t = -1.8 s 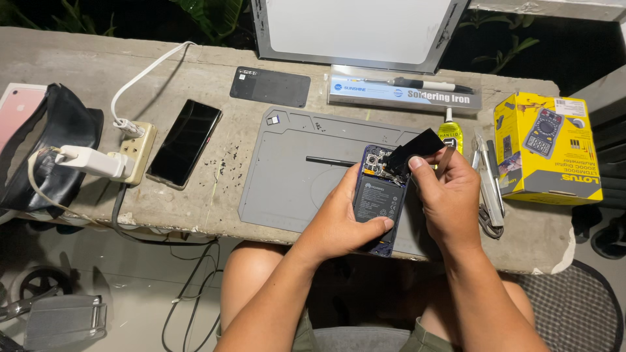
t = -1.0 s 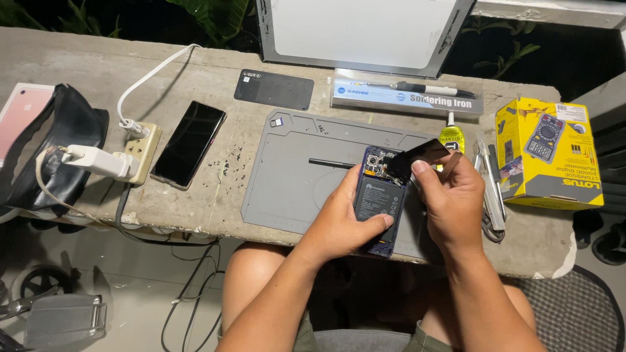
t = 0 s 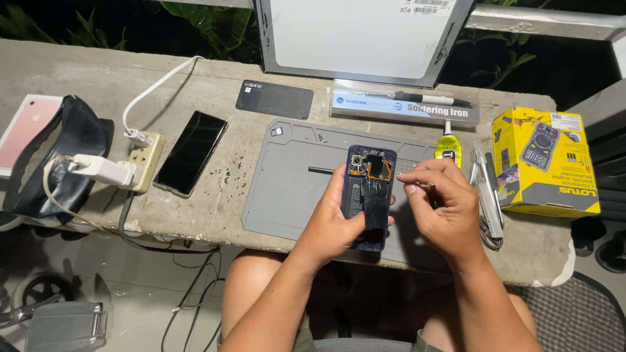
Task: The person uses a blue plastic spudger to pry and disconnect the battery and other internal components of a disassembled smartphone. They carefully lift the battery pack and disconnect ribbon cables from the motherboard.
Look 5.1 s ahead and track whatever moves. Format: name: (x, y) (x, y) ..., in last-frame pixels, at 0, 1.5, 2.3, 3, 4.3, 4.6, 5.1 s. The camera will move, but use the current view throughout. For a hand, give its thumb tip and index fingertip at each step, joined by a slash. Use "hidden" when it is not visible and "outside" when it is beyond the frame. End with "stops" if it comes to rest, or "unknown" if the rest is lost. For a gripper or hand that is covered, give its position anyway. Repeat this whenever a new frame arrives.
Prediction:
disassembled purple smartphone: (369, 198) (387, 211) (383, 218) (383, 235) (384, 233) (385, 229) (355, 191)
metal tweezers: (421, 185) (399, 203) (400, 211) (389, 224) hidden hidden (400, 173)
left hand: (389, 218)/(371, 162) (384, 230)/(381, 161) (371, 201)/(380, 170) (363, 213)/(377, 172) (363, 239)/(379, 172) (366, 240)/(378, 170) (347, 213)/(333, 142)
right hand: (410, 184)/(401, 177) (394, 187)/(393, 184) (391, 193)/(393, 190) (381, 206)/(380, 203) (380, 208)/(373, 208) (380, 206)/(376, 207) (401, 180)/(394, 170)

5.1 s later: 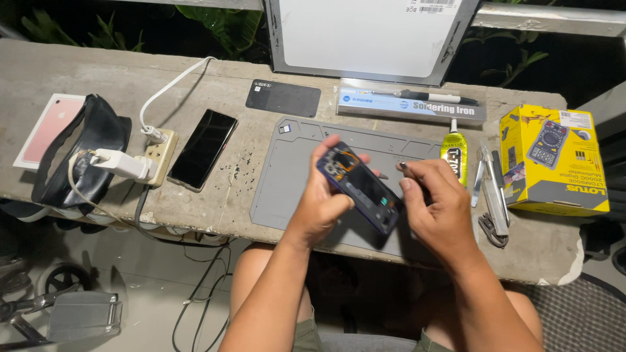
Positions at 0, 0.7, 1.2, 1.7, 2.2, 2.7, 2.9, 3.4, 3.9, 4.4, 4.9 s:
disassembled purple smartphone: (360, 188) (318, 166) (321, 167) (328, 171) (337, 175) (343, 177) (343, 177) (342, 179) (349, 174) (368, 172) (351, 195)
blue plastic pry pick: hidden (380, 213) (380, 211) (383, 203) (368, 208) (357, 212) (355, 214) (359, 210) (368, 201) (389, 192) (377, 197)
metal tweezers: (404, 169) (381, 194) (405, 200) (405, 200) (405, 200) (405, 200) (405, 200) (405, 200) hidden hidden hidden
left hand: (352, 208)/(339, 139) (317, 190)/(282, 131) (321, 191)/(287, 131) (327, 191)/(291, 136) (335, 195)/(294, 155) (341, 205)/(305, 168) (339, 205)/(305, 172) (341, 205)/(310, 181) (351, 200)/(315, 182) (353, 188)/(327, 152) (365, 194)/(344, 167)
right hand: (405, 177)/(399, 166) (395, 205)/(391, 202) (381, 220)/(381, 207) (380, 213)/(378, 205) (372, 217)/(373, 201) (361, 208)/(353, 212) (358, 209)/(353, 215) (362, 206)/(363, 215) (372, 197)/(371, 201) (396, 181)/(396, 184) (382, 194)/(379, 188)

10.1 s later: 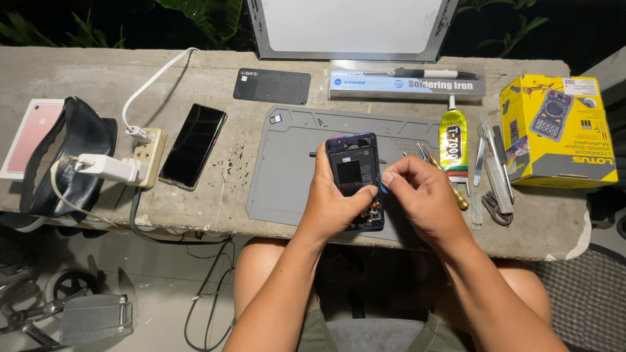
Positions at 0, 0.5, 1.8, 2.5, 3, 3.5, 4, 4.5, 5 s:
blue plastic pry pick: (383, 183) (382, 178) (380, 181) (381, 183) (379, 183) (377, 177) (377, 174) stops

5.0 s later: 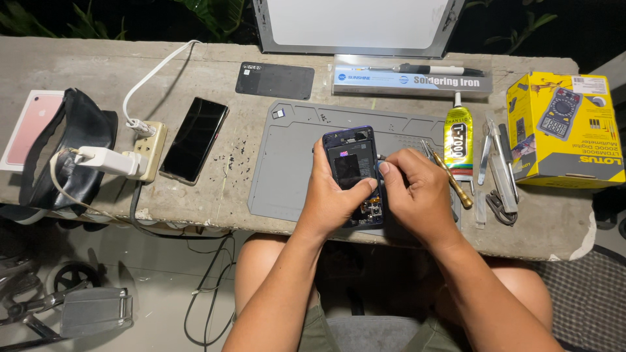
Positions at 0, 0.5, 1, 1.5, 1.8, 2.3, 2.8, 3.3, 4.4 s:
blue plastic pry pick: (379, 168) (383, 164) (383, 163) (376, 168) (377, 165) (384, 163) (382, 159) (390, 150) (386, 163)
left hand: (371, 182)/(344, 137) (371, 184)/(346, 138) (373, 186)/(348, 139) (371, 179)/(346, 138) (370, 178)/(344, 141) (372, 178)/(348, 138) (370, 176)/(347, 138) (379, 181)/(355, 141) (374, 182)/(354, 149)
right hand: (386, 161)/(383, 173) (388, 156)/(385, 169) (388, 154)/(382, 166) (385, 167)/(384, 180) (386, 160)/(381, 175) (390, 156)/(384, 170) (390, 152)/(384, 166) (399, 141)/(392, 156) (396, 155)/(391, 170)

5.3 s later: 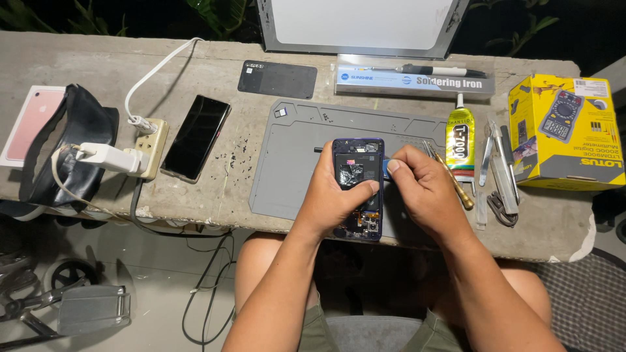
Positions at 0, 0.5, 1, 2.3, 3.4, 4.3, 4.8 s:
left hand: (372, 184)/(356, 149) (377, 183)/(360, 149) (386, 194)/(358, 148) (371, 191)/(362, 151) (376, 196)/(366, 154) (381, 191)/(365, 156) (383, 194)/(368, 159)

